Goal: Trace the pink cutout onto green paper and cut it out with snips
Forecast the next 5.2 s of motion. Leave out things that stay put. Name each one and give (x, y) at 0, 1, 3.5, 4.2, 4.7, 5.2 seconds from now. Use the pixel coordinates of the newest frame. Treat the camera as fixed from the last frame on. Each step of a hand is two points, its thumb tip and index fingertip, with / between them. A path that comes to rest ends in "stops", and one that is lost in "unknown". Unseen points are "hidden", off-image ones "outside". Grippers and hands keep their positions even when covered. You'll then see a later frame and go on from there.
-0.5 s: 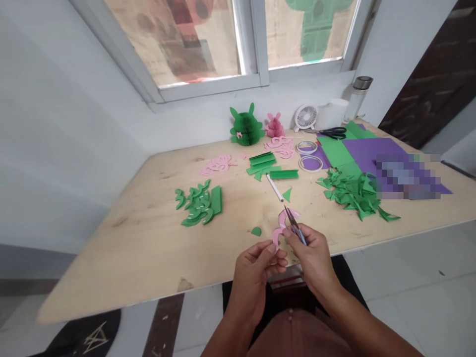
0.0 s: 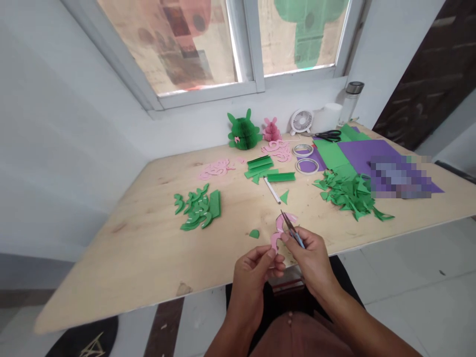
pink curved paper cutout: (279, 230) (281, 247) hidden hidden (248, 236) (265, 233)
blue-handled snips: (293, 231) (292, 244) hidden hidden (294, 231) (283, 225)
left hand: (278, 250)/(277, 250) (286, 236)/(281, 244) unknown
right hand: (281, 235)/(283, 246) (284, 246)/(292, 262) unknown

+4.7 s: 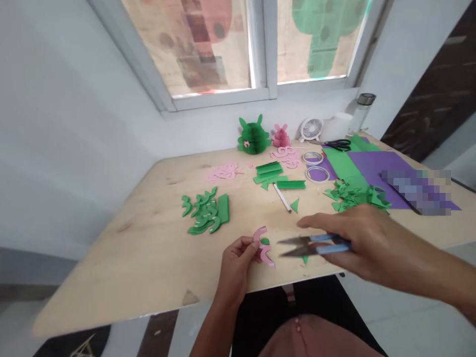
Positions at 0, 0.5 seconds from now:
pink curved paper cutout: (261, 246) (280, 244)
blue-handled snips: (316, 245) (299, 237)
left hand: (261, 243)/(259, 247) (278, 239)/(277, 245)
right hand: (313, 252)/(307, 242) (285, 239)/(282, 245)

